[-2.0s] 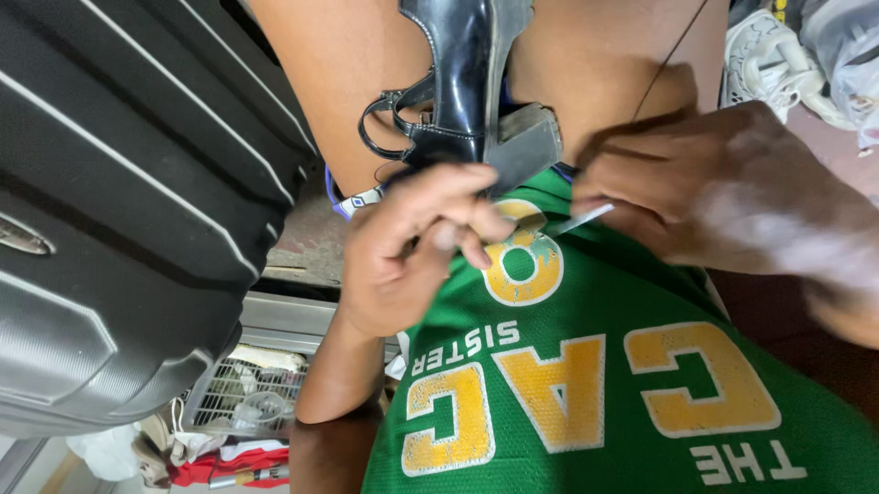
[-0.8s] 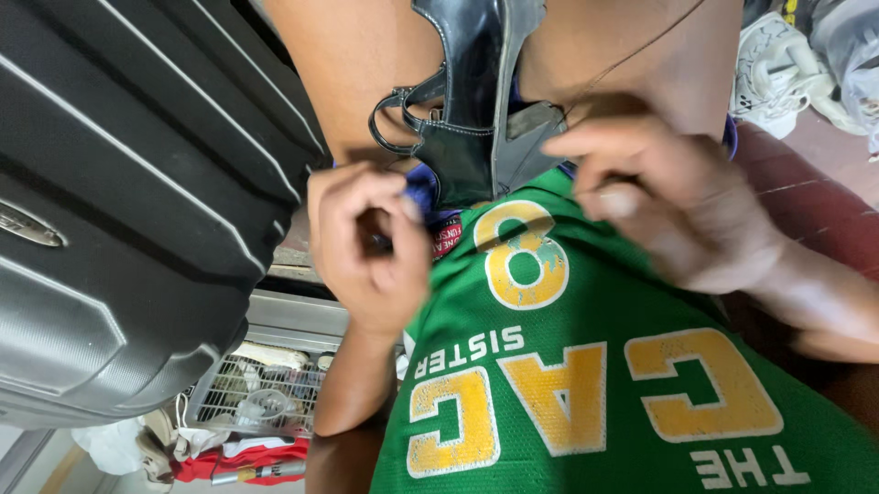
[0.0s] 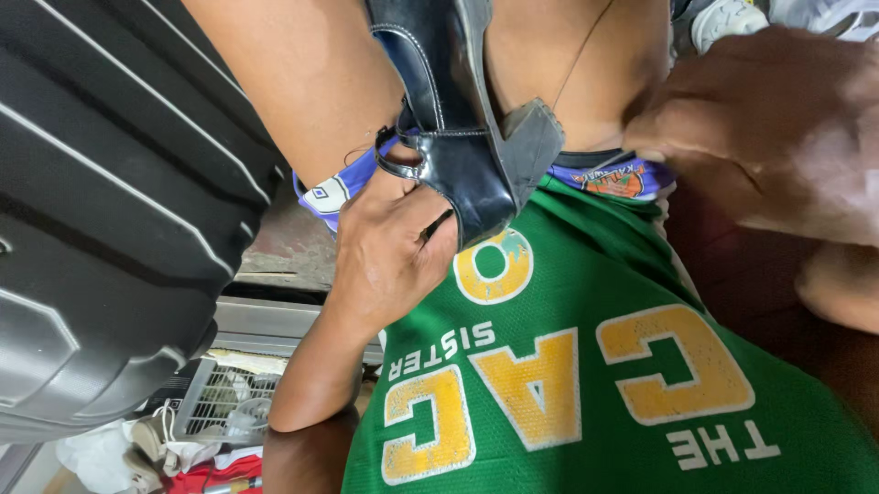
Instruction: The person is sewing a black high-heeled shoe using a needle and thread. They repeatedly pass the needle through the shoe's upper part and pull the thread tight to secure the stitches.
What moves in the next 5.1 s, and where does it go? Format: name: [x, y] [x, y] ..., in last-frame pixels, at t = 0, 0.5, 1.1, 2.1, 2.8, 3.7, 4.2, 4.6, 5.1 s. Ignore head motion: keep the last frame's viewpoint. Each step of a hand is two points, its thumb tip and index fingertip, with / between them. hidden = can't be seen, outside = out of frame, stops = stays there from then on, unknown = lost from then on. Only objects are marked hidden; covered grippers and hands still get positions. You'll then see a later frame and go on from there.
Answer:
black high-heeled shoe: [453, 117] [451, 119] [452, 116] [451, 115] [447, 118] [465, 120] [474, 111] [463, 114] [462, 116]
sewing awl needle: [563, 157] [568, 145] [653, 124] hidden [567, 161] [578, 154] [577, 147] [554, 156] [552, 165]
black thread: [584, 52] [569, 48] [573, 44] [500, 105] [591, 19] [532, 60] [576, 41] [266, 188] [602, 39]
left hand: [450, 214]/[464, 185] [452, 203]/[455, 188] [450, 197]/[456, 182] [457, 220]/[457, 196] [445, 221]/[450, 176] [379, 212]/[373, 203] [344, 197]/[327, 238] [288, 188]/[269, 179] [437, 206]/[425, 185]
right hand: [653, 150]/[634, 130] [617, 131]/[599, 118] [600, 236]/[559, 85] [588, 119]/[558, 88] [520, 229]/[533, 95] [506, 208]/[525, 112] [515, 190]/[534, 104] [505, 203]/[514, 115] [507, 210]/[514, 124]

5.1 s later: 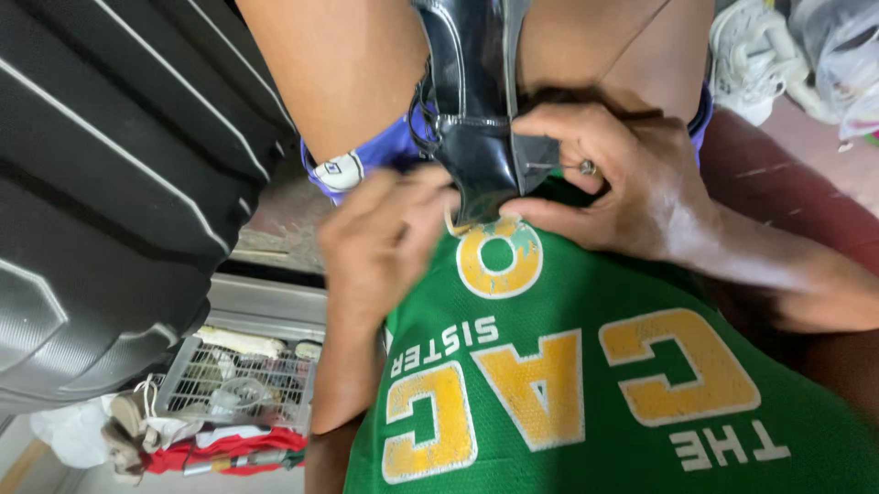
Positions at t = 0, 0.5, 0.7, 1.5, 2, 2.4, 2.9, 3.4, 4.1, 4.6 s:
black high-heeled shoe: [474, 110] [466, 121] [473, 119] [474, 110] [477, 114] [480, 111] [468, 112] [469, 115] [482, 114] [505, 119]
sewing awl needle: [563, 166] [576, 152] [582, 146] [612, 113] [554, 130] [538, 160] [522, 189] [522, 189] [540, 181] [554, 173]
left hand: [441, 201]/[430, 179] [454, 206]/[440, 213] [459, 215]/[411, 241] [478, 205]/[497, 187] [484, 217]/[495, 200] [463, 214]/[486, 173] [472, 197]/[494, 177] [472, 200]/[496, 166] [465, 207]/[503, 157] [270, 219]/[273, 226]
right hand: [514, 210]/[527, 121] [581, 220]/[565, 116] [566, 202]/[561, 124] [574, 179]/[583, 191] [502, 156]/[541, 174] [574, 168]/[586, 171] [589, 212]/[551, 177] [613, 230]/[547, 175] [585, 220]/[550, 182] [578, 186]/[573, 166]

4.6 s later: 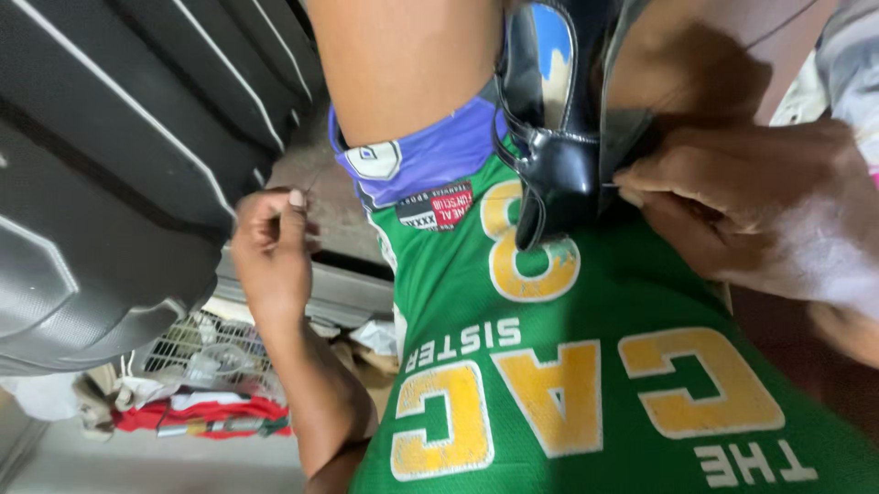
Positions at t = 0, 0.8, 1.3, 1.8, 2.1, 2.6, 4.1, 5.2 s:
black high-heeled shoe: [566, 121] [537, 105] [536, 109] [540, 111] [535, 107] [538, 73] [525, 82] [518, 99]
sewing awl needle: [608, 184] [583, 173] [577, 180] [594, 179] [645, 148] hidden [576, 233] [591, 168]
black thread: [749, 44] [748, 45] [739, 59] [729, 59] [738, 69] [710, 71] [585, 252] [625, 18]
left hand: [295, 192]/[296, 199] [463, 174]/[477, 180] [518, 187]/[533, 181] [506, 200]/[503, 204] [475, 187]/[472, 182] [588, 189]/[592, 168] [590, 259]/[549, 114] [485, 176]/[486, 141]
right hand: [632, 200]/[631, 179] [615, 188]/[619, 174] [630, 194]/[615, 172] [645, 202]/[662, 166] [672, 170]/[741, 158] [638, 192]/[751, 184] [608, 206]/[586, 161] [544, 219]/[567, 118]

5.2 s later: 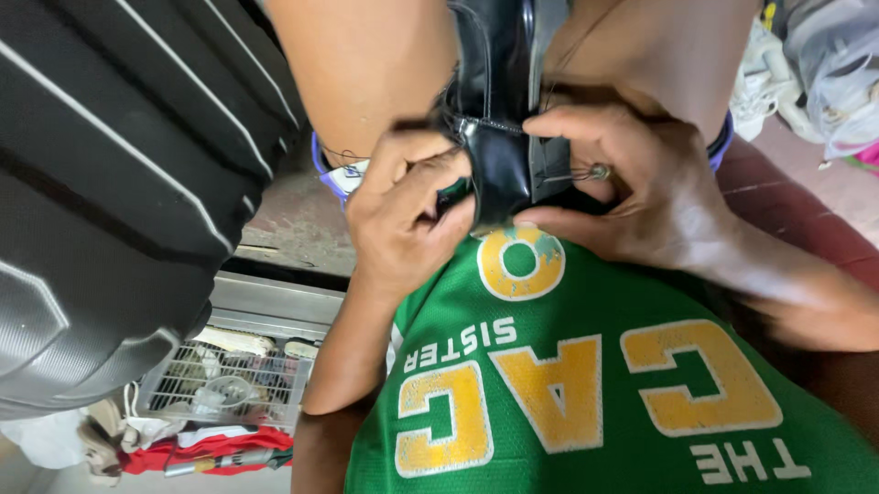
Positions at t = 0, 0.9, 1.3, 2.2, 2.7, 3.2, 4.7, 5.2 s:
black high-heeled shoe: [497, 113] [517, 126] [521, 131] [521, 117] [527, 114] [510, 121] [523, 128] [538, 129]
sewing awl needle: [570, 176] hidden hidden [581, 194] [620, 140] [557, 203] hidden [568, 197]
black thread: [591, 34] [384, 144] [372, 140] [701, 66] [701, 66] [701, 66] [701, 66] [690, 39]
left hand: [470, 187]/[468, 153] [487, 203]/[461, 220] [479, 219]/[482, 200] [492, 238]/[514, 197] [505, 259]/[524, 216] [520, 223]/[517, 204] [508, 210]/[530, 170] [333, 197]/[344, 216]
right hand: [529, 227]/[544, 129] [594, 208]/[601, 158] [611, 188]/[605, 140] [555, 227]/[581, 233] [620, 183]/[594, 208] [636, 216]/[590, 179] [587, 211]/[588, 201] [589, 216]/[594, 194]

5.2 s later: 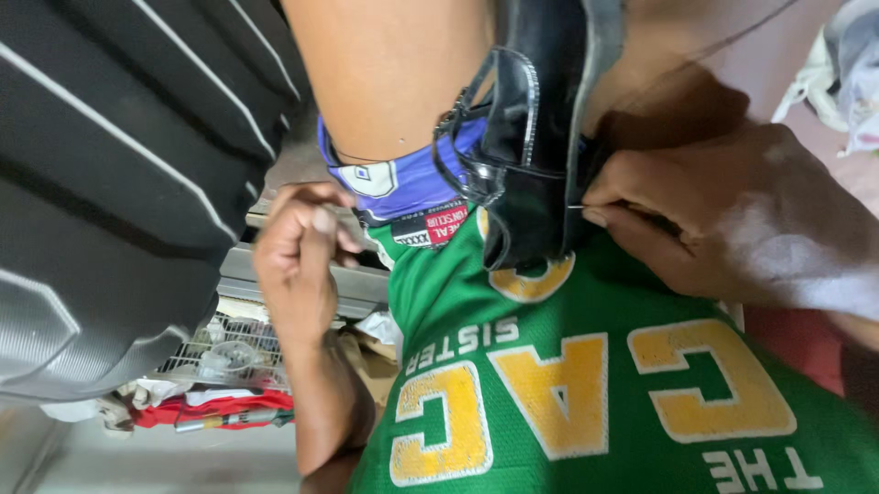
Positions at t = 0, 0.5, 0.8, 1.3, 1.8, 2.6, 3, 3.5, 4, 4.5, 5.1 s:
black high-heeled shoe: [543, 134] [538, 134] [525, 129] [519, 123] [523, 125] [522, 89] [533, 112] [531, 118] [520, 91] [521, 98] [512, 128]
sewing awl needle: [575, 207] [578, 207] [569, 199] [562, 209] [565, 206] [587, 194] [620, 192] [669, 190] [558, 229] [619, 213] [713, 187]
black thread: [714, 48] [700, 60] [688, 61] [687, 60] [689, 52] [664, 71] [742, 63] [590, 218] [605, 281] [601, 291] [647, 65]
left hand: [328, 209]/[341, 227] [454, 226]/[438, 206] [362, 251]/[385, 248] [487, 216]/[469, 232] [489, 229]/[471, 240] [571, 216]/[579, 192] [516, 233]/[512, 217] [516, 256]/[542, 214] [603, 286]/[582, 148] [633, 300]/[572, 132] [458, 216]/[452, 205]
right hand: [597, 227]/[603, 204] [600, 223]/[602, 201] [594, 219]/[601, 199] [590, 232]/[595, 208] [607, 239]/[651, 196] [625, 208]/[693, 187] [607, 217]/[621, 161] [656, 228]/[657, 204] [588, 239]/[580, 206] [613, 208]/[595, 163] [704, 212]/[677, 134]

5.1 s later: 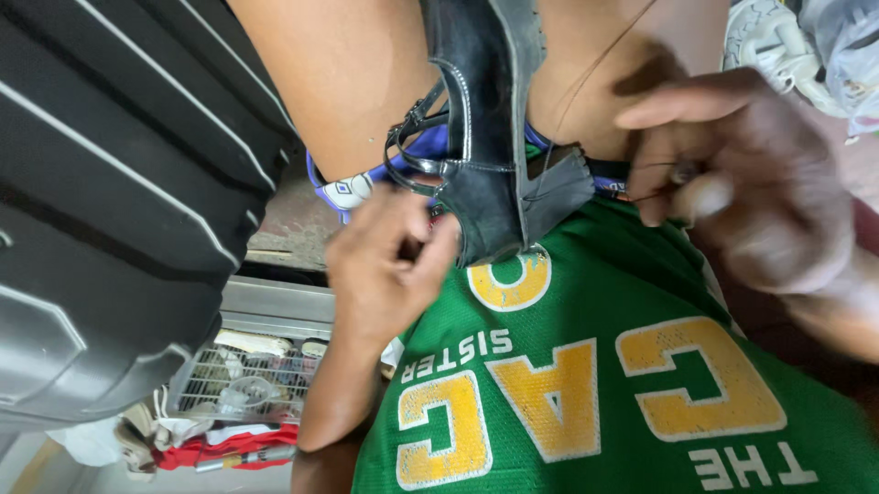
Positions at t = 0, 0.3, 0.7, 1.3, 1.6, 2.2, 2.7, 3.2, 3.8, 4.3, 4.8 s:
sewing awl needle: [676, 173] [577, 187] [571, 200] [556, 170] [599, 197] [582, 164] [565, 131] [542, 161] [519, 191] [515, 194] hidden
black thread: [602, 62] [608, 54] [381, 211] [354, 163] [355, 166] [605, 72] stops
left hand: [443, 217]/[435, 206] [472, 228]/[469, 219] [301, 194]/[303, 232] [471, 222]/[460, 226] [392, 211]/[418, 225] [476, 229]/[469, 228] [526, 228]/[496, 193] [480, 213]/[473, 194] [468, 207]/[469, 189] [472, 217]/[482, 170] [469, 226]/[496, 188]
right hand: [668, 197]/[639, 125] [537, 252]/[542, 138] [524, 244]/[534, 145] [589, 232]/[577, 141] [603, 209]/[615, 170] [520, 207]/[557, 219] [556, 169]/[571, 204] [577, 199]/[563, 173] [583, 203]/[542, 182] [590, 221]/[548, 185] [586, 198]/[549, 181]

